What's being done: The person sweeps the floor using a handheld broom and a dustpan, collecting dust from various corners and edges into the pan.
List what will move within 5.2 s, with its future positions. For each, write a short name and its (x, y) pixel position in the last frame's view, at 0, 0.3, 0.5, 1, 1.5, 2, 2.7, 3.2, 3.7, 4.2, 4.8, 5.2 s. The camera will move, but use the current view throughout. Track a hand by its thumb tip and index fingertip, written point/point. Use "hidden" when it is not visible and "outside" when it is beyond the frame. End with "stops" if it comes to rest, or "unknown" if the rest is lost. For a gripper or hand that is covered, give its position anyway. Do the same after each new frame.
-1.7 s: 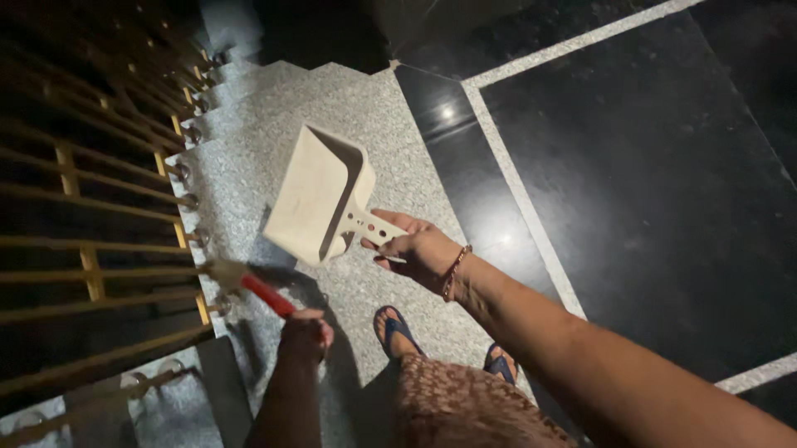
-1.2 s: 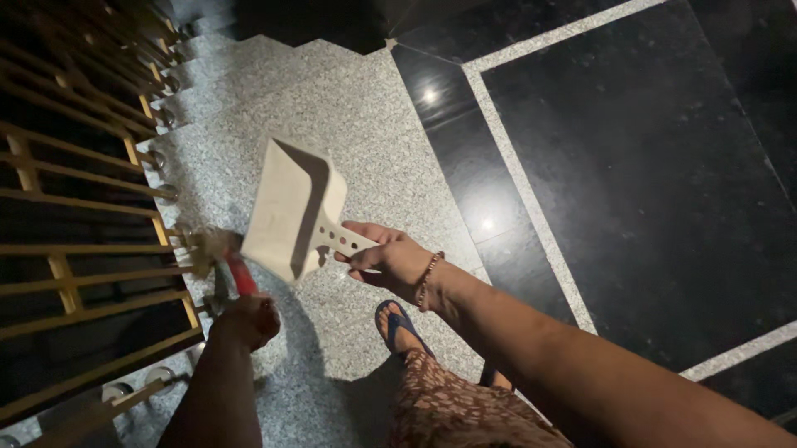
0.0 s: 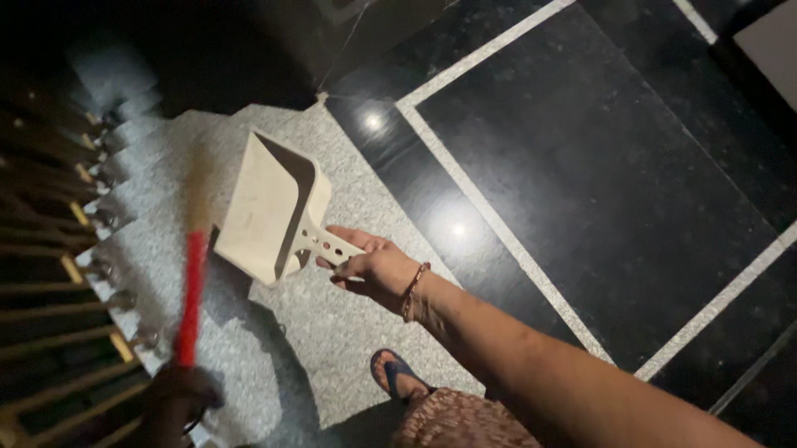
white plastic dustpan: (271, 209) (283, 214) (294, 210) (383, 157) (517, 88) (642, 23) (700, 6) (762, 4) (730, 50) (716, 98) (775, 80) (698, 102)
grass broom with red handle: (197, 243) (137, 345) (192, 242) (428, 149) (438, 187) (449, 98) (491, 42) outside (541, 176) (593, 133) (653, 84) (519, 286)
left hand: (211, 387)/(204, 390) (189, 350)/(181, 354) (198, 314)/(188, 316) (352, 254)/(342, 251) (437, 212)/(425, 211) (453, 152)/(445, 153) (493, 82)/(489, 77) outside (528, 107)/(527, 107) (537, 146)/(533, 148) (592, 68)/(585, 64) (502, 202)/(516, 216)
right hand: (341, 275)/(321, 232) (351, 275)/(332, 234) (357, 274)/(343, 235) (436, 242)/(425, 197) (538, 183)/(530, 140) (645, 108)/(641, 81) (683, 75)/(686, 75) (711, 81)/(729, 83) (678, 101)/(701, 112) (670, 120)/(685, 142) (702, 96)/(720, 125) (646, 113)/(653, 140)

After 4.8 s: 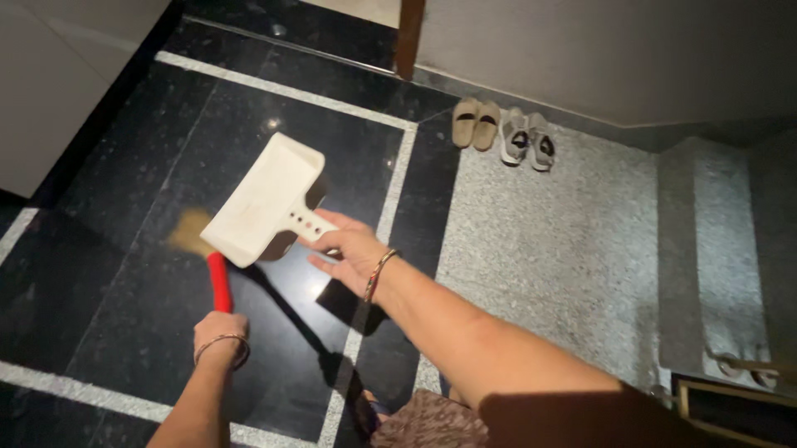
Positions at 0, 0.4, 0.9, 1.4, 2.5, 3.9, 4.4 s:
white plastic dustpan: (267, 202) (296, 237) (318, 223) (298, 226) (251, 288) (212, 317) (202, 347)
grass broom with red handle: (215, 259) (447, 250) (370, 230) (189, 277) (162, 361) (146, 390) (225, 446)
left hand: (233, 320)/(223, 326) (395, 305)/(392, 286) (360, 294)/(347, 292) (217, 323)/(195, 332) (142, 424)/outside outside outside
right hand: (316, 244)/(312, 213) (336, 270)/(332, 245) (373, 268)/(365, 242) (346, 235)/(334, 219) (293, 321)/(290, 293) (267, 343)/(256, 315) (257, 367)/(245, 341)

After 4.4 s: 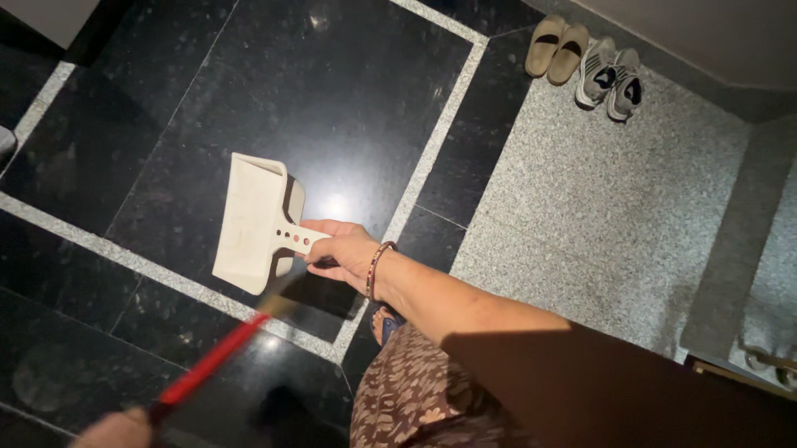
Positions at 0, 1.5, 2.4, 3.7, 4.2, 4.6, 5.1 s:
white plastic dustpan: (255, 224) (459, 62) outside outside outside outside outside
grass broom with red handle: (255, 324) (312, 130) (420, 76) (539, 17) (538, 15) outside (601, 4)
left hand: (148, 406)/(143, 412) (316, 219)/(293, 233) (444, 105)/(436, 113) (535, 14)/(538, 20) (525, 19)/(520, 24) outside (595, 6)/(597, 8)
right hand: (308, 255)/(296, 228) (500, 119)/(486, 92) (604, 14)/outside outside outside outside outside

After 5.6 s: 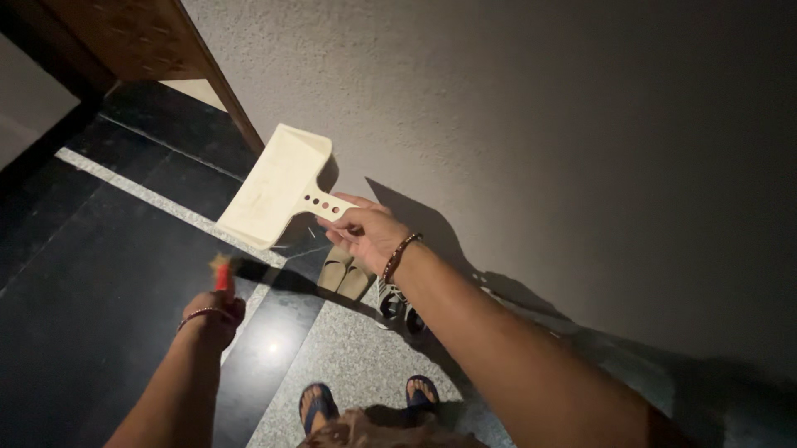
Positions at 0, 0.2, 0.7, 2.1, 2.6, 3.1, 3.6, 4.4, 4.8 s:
white plastic dustpan: (278, 188) (250, 187) (229, 168) (219, 136) (252, 154) (246, 150) (276, 192) (334, 291) (347, 304)
grass broom with red handle: (223, 276) (197, 270) (225, 251) (223, 237) (264, 222) (229, 255) (243, 259) (345, 364) (332, 346)
left hand: (223, 293)/(223, 297) (206, 291)/(204, 297) (218, 232)/(223, 241) (230, 183)/(234, 189) (263, 204)/(266, 213) (216, 268)/(220, 269) (191, 290)/(189, 298) (312, 410)/(308, 413) (312, 416)/(314, 404)
right hand: (340, 224)/(332, 200) (309, 217)/(305, 195) (270, 205)/(278, 183) (254, 172)/(263, 152) (288, 188)/(299, 166) (297, 187)/(298, 167) (303, 215)/(310, 198) (349, 328)/(359, 303) (363, 344)/(374, 315)

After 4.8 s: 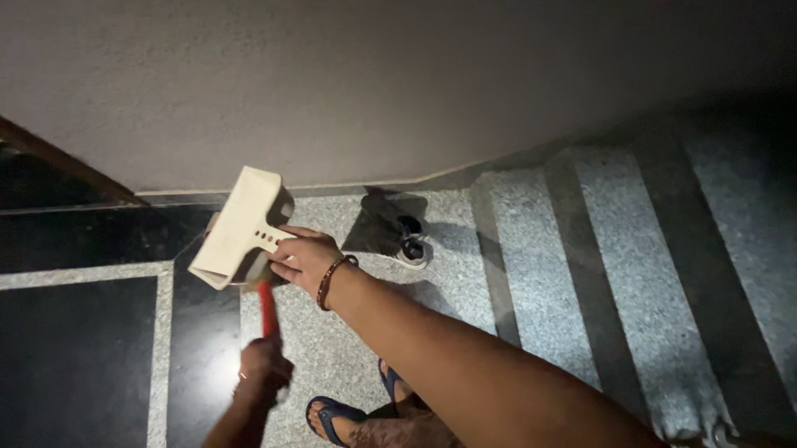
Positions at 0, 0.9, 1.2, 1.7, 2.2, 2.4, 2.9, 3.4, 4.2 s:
white plastic dustpan: (242, 229) (101, 246) (71, 229) outside outside (1, 111) outside outside (65, 247)
grass broom with red handle: (265, 291) (196, 355) (44, 346) (71, 276) (50, 252) (74, 263) (91, 285) (151, 282) (125, 352)
left hand: (282, 356)/(279, 347) (108, 404)/(79, 417) (33, 371)/(20, 376) outside (48, 254)/(13, 263) (91, 261)/(54, 279) (85, 356)/(79, 365) (95, 354)/(92, 350) outside
right hand: (278, 253)/(277, 228) (158, 258)/(159, 231) (133, 238)/(128, 216) (48, 143)/(38, 133) (52, 121)/(43, 112) (76, 111)/(68, 103) (66, 158)/(63, 149) (33, 228)/(43, 203) (127, 260)/(128, 238)

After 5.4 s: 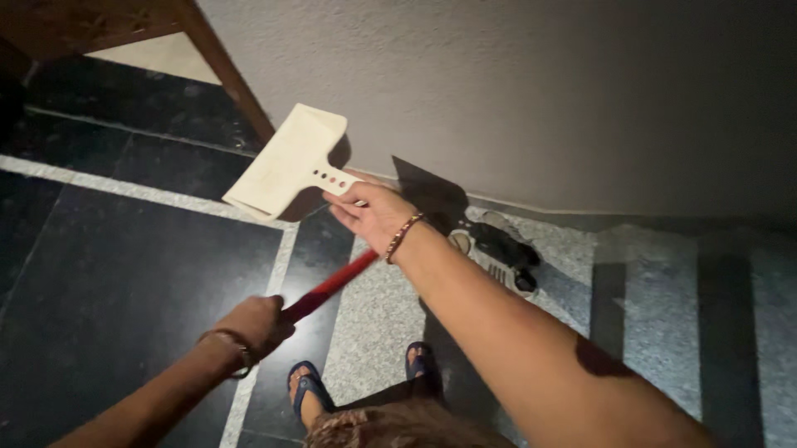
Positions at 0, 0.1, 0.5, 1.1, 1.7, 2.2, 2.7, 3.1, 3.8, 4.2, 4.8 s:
white plastic dustpan: (289, 164) (289, 158) (323, 157) (267, 167) (280, 184) (253, 185) (142, 246) (134, 291) (94, 275) (28, 230) (72, 147)
grass broom with red handle: (365, 260) (386, 271) (351, 221) (331, 250) (259, 250) (252, 258) (92, 281) (305, 270) (31, 367) (262, 271) (72, 343)
left hand: (291, 324)/(282, 320) (331, 302)/(326, 298) (327, 233)/(326, 240) (278, 323)/(267, 328) (277, 320)/(270, 328) (246, 303)/(244, 295) (149, 340)/(139, 348) (267, 362)/(272, 366) (113, 406)/(100, 422) (229, 315)/(235, 317) (91, 362)/(93, 380)
right hand: (344, 195)/(337, 176) (346, 191)/(339, 170) (374, 194)/(369, 173) (325, 201)/(322, 179) (331, 216)/(328, 195) (316, 221)/(311, 200) (202, 257)/(200, 235) (193, 301)/(191, 277) (153, 282)/(152, 257) (103, 234)/(104, 207) (134, 150)/(131, 136)

